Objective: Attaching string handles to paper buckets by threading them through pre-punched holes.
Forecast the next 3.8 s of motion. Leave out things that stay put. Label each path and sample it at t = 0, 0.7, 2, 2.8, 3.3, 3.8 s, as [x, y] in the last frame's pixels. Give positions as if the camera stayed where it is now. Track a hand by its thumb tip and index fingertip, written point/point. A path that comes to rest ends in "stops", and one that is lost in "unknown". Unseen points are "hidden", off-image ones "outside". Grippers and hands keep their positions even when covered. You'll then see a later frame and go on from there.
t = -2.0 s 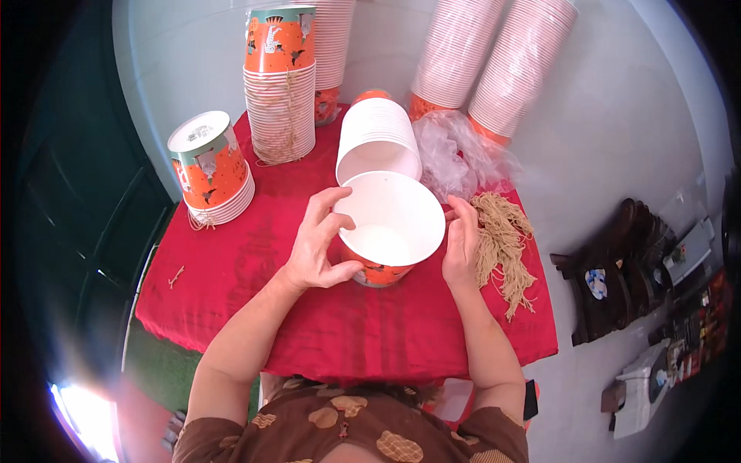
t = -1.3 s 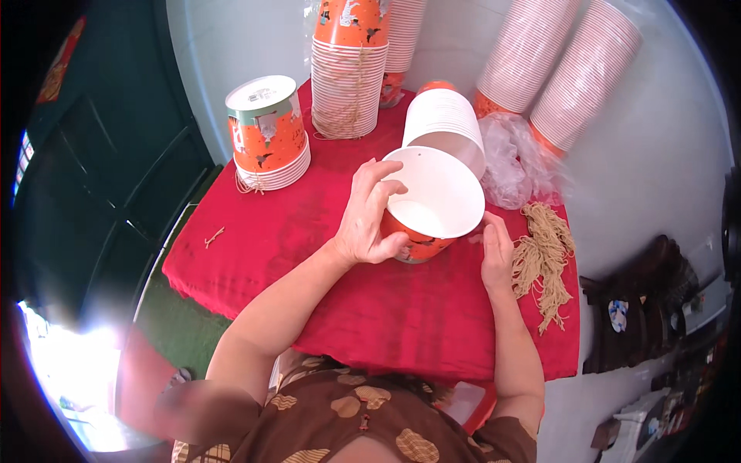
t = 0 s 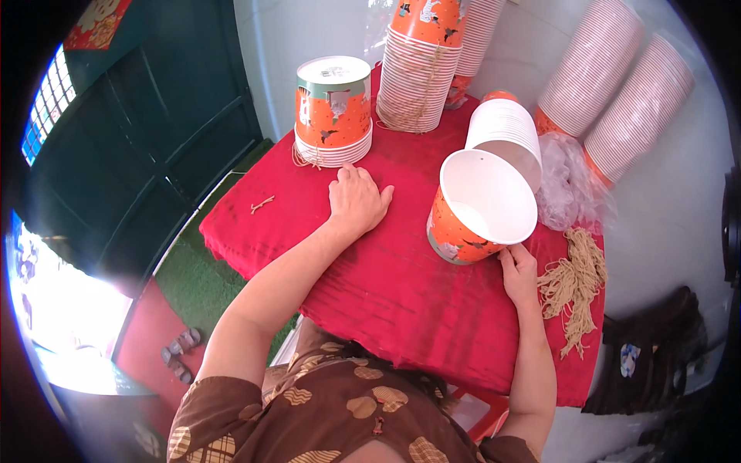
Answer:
single orange paper bucket: [479, 208] [479, 208] [479, 208] [479, 208] [475, 199] [459, 187]
piece of tan twine: hidden hidden hidden hidden [535, 279] [529, 245]
left hand: [389, 191]/[356, 175] [387, 191]/[356, 177] [414, 151]/[419, 154] [414, 179]/[418, 165] [443, 226]/[435, 200] [429, 207]/[425, 179]
right hand: [504, 249]/[501, 248] [504, 250]/[500, 245] [525, 245]/[523, 240] [552, 273]/[551, 269] [537, 253]/[532, 258] [518, 245]/[507, 244]

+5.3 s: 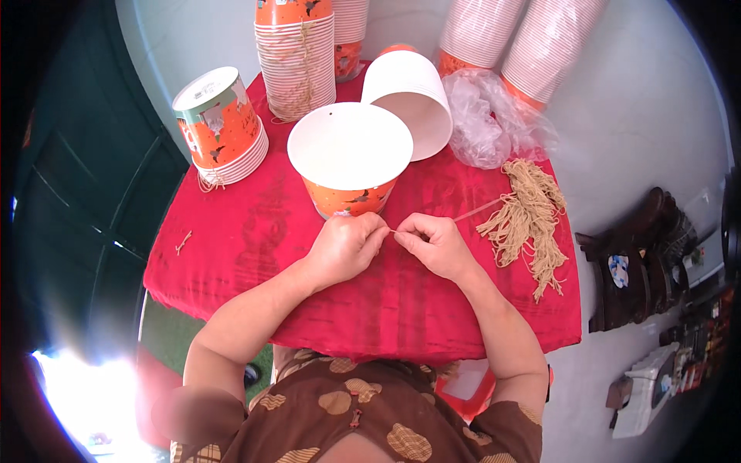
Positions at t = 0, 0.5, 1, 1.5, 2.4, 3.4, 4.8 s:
single orange paper bucket: [350, 160] [350, 160] [350, 160] [350, 160] [367, 177] [359, 180] [353, 165]
left hand: [386, 232]/[380, 237] [380, 216]/[376, 242] [383, 226]/[377, 238] [374, 231]/[370, 235] [363, 206]/[360, 201] [363, 173]/[377, 163] [370, 216]/[365, 219]
right hand: [398, 236]/[398, 236] [398, 233]/[400, 237] [395, 237]/[398, 240] [396, 237]/[402, 240] [408, 228]/[418, 238] [400, 218]/[409, 225] [388, 213]/[383, 226]

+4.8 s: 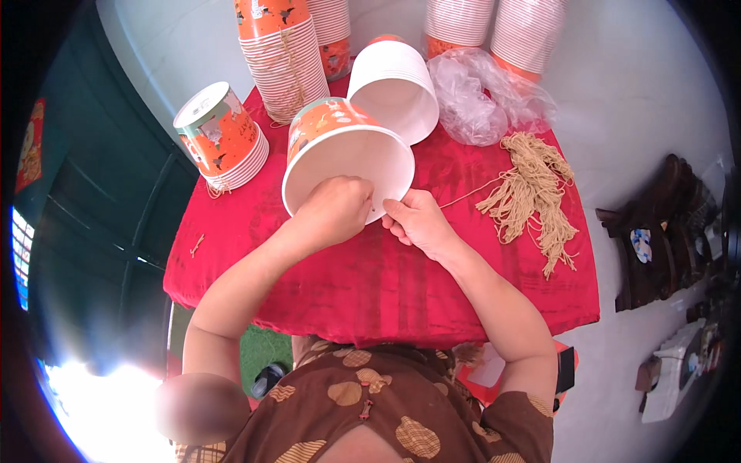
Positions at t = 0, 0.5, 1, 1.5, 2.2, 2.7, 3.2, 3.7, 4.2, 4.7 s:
single orange paper bucket: [345, 156] [340, 176] [346, 176] [346, 176] [349, 174] [345, 174] [346, 173] [349, 171] [341, 175] [347, 171]
piece of tan twine: [442, 206] [447, 206] [445, 208] [449, 208] [425, 221] [411, 253] stops
left hand: [366, 203]/[361, 207] [373, 220]/[367, 223] [382, 210]/[380, 221] [385, 227]/[382, 222] [388, 229]/[382, 221] [382, 223]/[379, 220] [384, 221]/[379, 219] [381, 217]/[373, 216] [377, 219]/[371, 219] [375, 216]/[376, 212]
right hand: [384, 198]/[380, 212] [389, 202]/[396, 219] [392, 205]/[400, 216] [395, 232]/[396, 234] [373, 247]/[372, 242] [403, 205]/[399, 194] [391, 212]/[389, 207] [396, 212]/[396, 212] [390, 221]/[388, 217] [388, 209]/[384, 204]

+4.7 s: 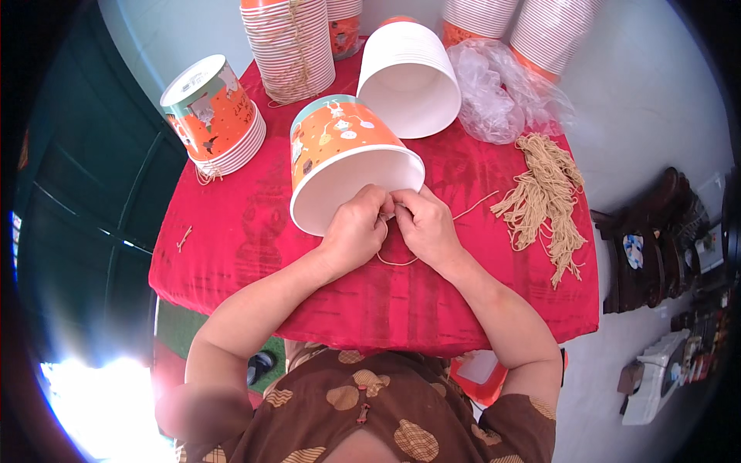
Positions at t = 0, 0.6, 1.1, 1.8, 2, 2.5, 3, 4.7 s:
piece of tan twine: [418, 257] [418, 258] [420, 256] [420, 256] [413, 257] [412, 253] [424, 239] [425, 248]
left hand: [383, 212]/[385, 208] [375, 212]/[374, 208] [383, 215]/[374, 210] [375, 213]/[369, 212] [371, 212]/[367, 213] [367, 206]/[364, 206] [386, 215]/[378, 221] [388, 223]/[386, 217]
right hand: [397, 205]/[393, 200] [398, 205]/[394, 194] [398, 204]/[391, 196] [396, 220]/[399, 217] [399, 227]/[403, 223] [407, 232]/[409, 228] [406, 233]/[407, 227] [400, 223]/[404, 223]

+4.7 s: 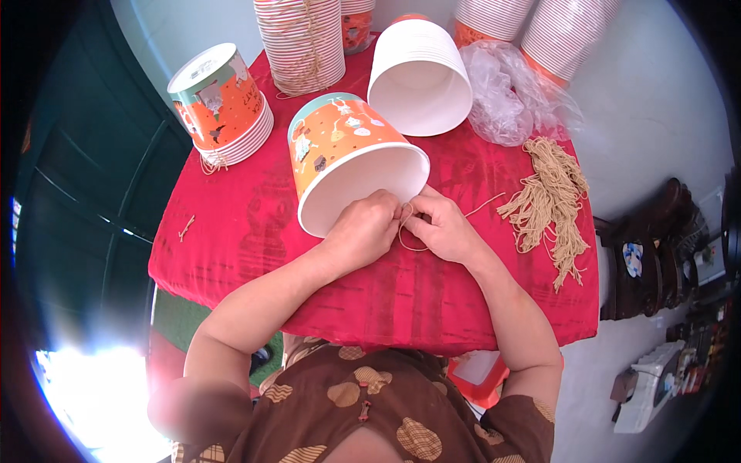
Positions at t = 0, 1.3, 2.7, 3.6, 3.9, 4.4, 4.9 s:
piece of tan twine: [430, 247] [455, 222] stops
left hand: [393, 220]/[391, 214] [386, 204]/[385, 209] [386, 201]/[384, 208] [379, 214]/[377, 212] stops
right hand: [406, 220]/[409, 220] [399, 212]/[402, 197] [395, 212]/[398, 212] [394, 214]/[400, 214] [395, 214]/[400, 210] [391, 215]/[393, 213] [393, 214]/[393, 212]

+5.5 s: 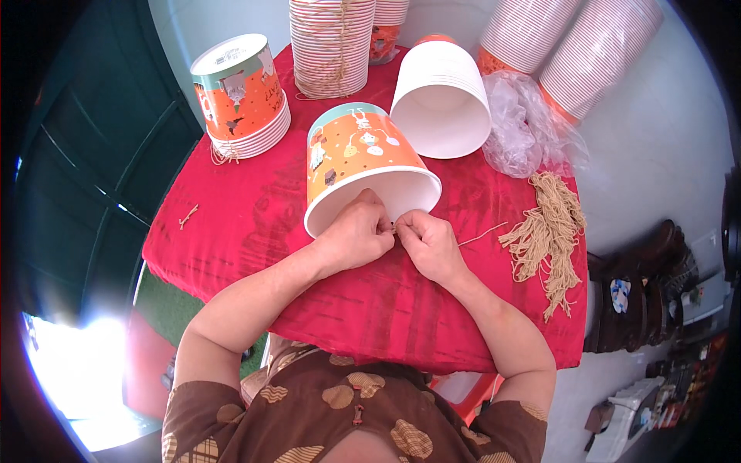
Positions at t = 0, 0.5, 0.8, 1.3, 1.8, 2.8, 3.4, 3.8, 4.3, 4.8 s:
single orange paper bucket: [368, 169] [364, 169] [361, 168] [357, 168] [357, 167] [352, 166] [349, 168] [348, 167] [349, 168] [355, 164]
left hand: [386, 232]/[380, 233] [382, 226]/[378, 226] [378, 225]/[376, 225] [374, 222]/[371, 221] [373, 223]/[370, 220] [374, 226]/[366, 226] [392, 225]/[388, 235] [386, 220]/[382, 231] [383, 219]/[380, 229] [397, 223]/[389, 234]
right hand: [400, 228]/[400, 228] [403, 231]/[404, 229] [403, 241]/[407, 240] [405, 243]/[401, 239] [407, 244]/[401, 238] [408, 243]/[403, 240] [404, 245]/[404, 239] [408, 242]/[403, 239] [410, 242]/[405, 238] [405, 220]/[409, 228]

